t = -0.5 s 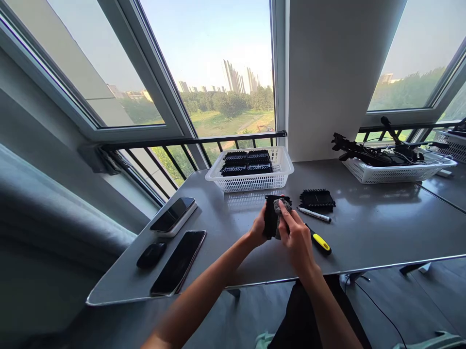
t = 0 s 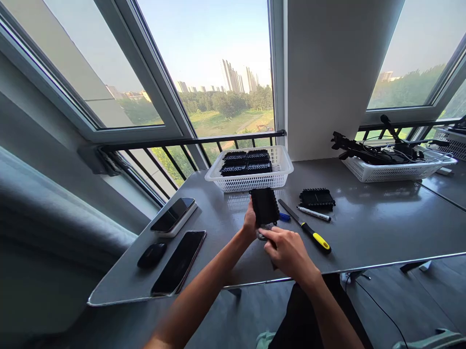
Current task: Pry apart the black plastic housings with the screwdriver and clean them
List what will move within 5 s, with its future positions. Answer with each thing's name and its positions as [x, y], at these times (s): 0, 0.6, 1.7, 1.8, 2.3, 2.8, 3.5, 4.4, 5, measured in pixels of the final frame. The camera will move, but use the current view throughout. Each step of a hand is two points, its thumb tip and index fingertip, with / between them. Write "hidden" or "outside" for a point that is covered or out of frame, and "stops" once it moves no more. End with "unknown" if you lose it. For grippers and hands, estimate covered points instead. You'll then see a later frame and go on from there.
square black plastic housing: [275, 213] [275, 210] [274, 214] [277, 218] [267, 209] [280, 223] [274, 216] [274, 216] [278, 219]
gray cleaning cloth: [264, 236] [289, 207] [297, 207] [295, 207] [286, 217] [300, 206] [292, 217] [290, 212] [278, 219]
right hand: [269, 239]/[259, 225] [285, 215]/[285, 198] [300, 217]/[292, 202] [297, 216]/[290, 202] [290, 230]/[279, 216] [298, 214]/[295, 201] [291, 225]/[284, 215] [290, 223]/[283, 213] [279, 228]/[268, 221]

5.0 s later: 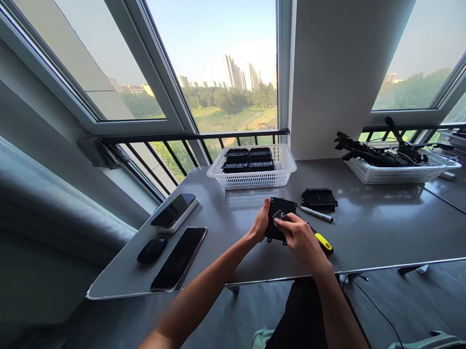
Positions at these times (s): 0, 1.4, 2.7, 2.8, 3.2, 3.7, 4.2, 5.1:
square black plastic housing: [280, 218] [277, 208] [286, 214] [284, 213] [283, 215] [275, 207] [278, 208] [271, 209]
gray cleaning cloth: [280, 218] [278, 226] [303, 204] [302, 205] [306, 203] [294, 210] [297, 214] [293, 232]
left hand: [267, 198]/[280, 209] [269, 196]/[273, 201] [285, 214]/[287, 205] [286, 212]/[286, 206] [289, 215]/[285, 205] [280, 205]/[276, 201] [281, 208]/[276, 200] [265, 207]/[265, 212]
right hand: [281, 227]/[270, 220] [281, 236]/[269, 230] [305, 208]/[301, 200] [305, 208]/[301, 199] [304, 213]/[297, 197] [294, 222]/[284, 207] [299, 221]/[290, 227] [291, 216]/[284, 219]

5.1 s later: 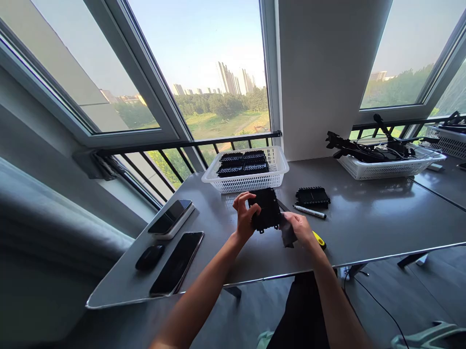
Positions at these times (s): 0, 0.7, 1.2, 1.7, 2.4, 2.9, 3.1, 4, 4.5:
square black plastic housing: [265, 209] [272, 203] [268, 202] [272, 203] [273, 206] [273, 206] [279, 210] [280, 210] [276, 212]
gray cleaning cloth: [287, 231] [288, 233] [297, 220] [280, 222] [285, 211] [281, 219] [285, 209] [277, 219] [286, 209]
left hand: [258, 208]/[259, 213] [250, 196]/[275, 197] [253, 196]/[275, 195] [257, 200]/[275, 200] [260, 199]/[278, 201] [259, 199]/[277, 201] [265, 202]/[283, 206] [267, 205]/[285, 210] [264, 202]/[281, 210]
right hand: [284, 215]/[278, 219] [276, 223]/[276, 222] [291, 217]/[289, 214] [278, 223]/[272, 222] [283, 218]/[278, 208] [279, 227]/[271, 224] [285, 221]/[278, 208] [276, 223]/[269, 207] [286, 221]/[278, 209]

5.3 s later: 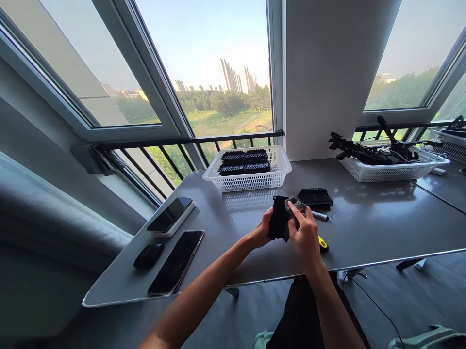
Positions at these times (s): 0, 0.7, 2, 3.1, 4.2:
square black plastic housing: [282, 217] [278, 213] [281, 215] [284, 219] [261, 200]
gray cleaning cloth: [294, 207] [293, 209] [289, 213] [303, 199] [286, 220]
left hand: [273, 206]/[290, 213] [269, 203]/[287, 208] [270, 206]/[287, 208] [273, 212]/[291, 211] [249, 193]/[265, 191]
right hand: [292, 219]/[286, 202] [291, 221]/[286, 204] [288, 222]/[285, 209] [304, 209]/[299, 196] [293, 222]/[284, 210]

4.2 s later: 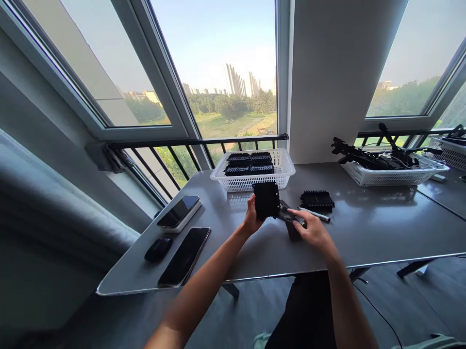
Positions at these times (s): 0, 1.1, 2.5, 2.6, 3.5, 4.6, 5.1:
square black plastic housing: [267, 200] [264, 198] [270, 203] [270, 203] [270, 204] [276, 208] [275, 207]
gray cleaning cloth: [290, 219] [280, 233] stops
white marker pen: [315, 214] [309, 209] [283, 202] [283, 202] [288, 205] [290, 200] [292, 198]
left hand: [255, 193]/[270, 191] [250, 191]/[266, 190] [255, 195]/[276, 198] [255, 195]/[275, 196] [255, 198]/[272, 199] [263, 198]/[283, 200] [260, 199]/[281, 199]
right hand: [296, 222]/[288, 210] [313, 214]/[314, 211] [274, 208]/[277, 213] [273, 209]/[276, 214] [279, 207]/[276, 205] [282, 199]/[279, 193] [285, 197]/[282, 189]

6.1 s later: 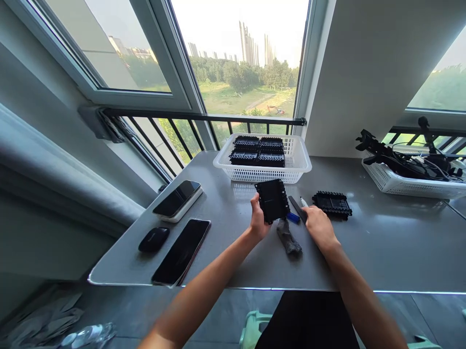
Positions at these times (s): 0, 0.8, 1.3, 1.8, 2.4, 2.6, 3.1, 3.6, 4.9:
square black plastic housing: [272, 201] [261, 195] [243, 152] stops
white marker pen: [305, 206] [306, 217] stops
black smartphone with reddish edge: [183, 251] [183, 251] [183, 251] [183, 251] [189, 246] [188, 247] [192, 245] [188, 248] [182, 255]
left hand: [257, 192]/[272, 189] [250, 179]/[267, 187] [230, 145]/[230, 147] [228, 147]/[226, 149] [192, 247]/[186, 228] [196, 248]/[191, 232] [199, 244]/[186, 229] [200, 249]/[181, 232] [180, 263]/[163, 250]
right hand: [309, 215]/[299, 212] [273, 178]/[273, 180] [252, 147]/[255, 149] [247, 145]/[252, 146] [319, 255]/[313, 249] [336, 290]/[331, 279] [312, 321]/[305, 307] [306, 313]/[300, 305] [304, 309]/[298, 300]

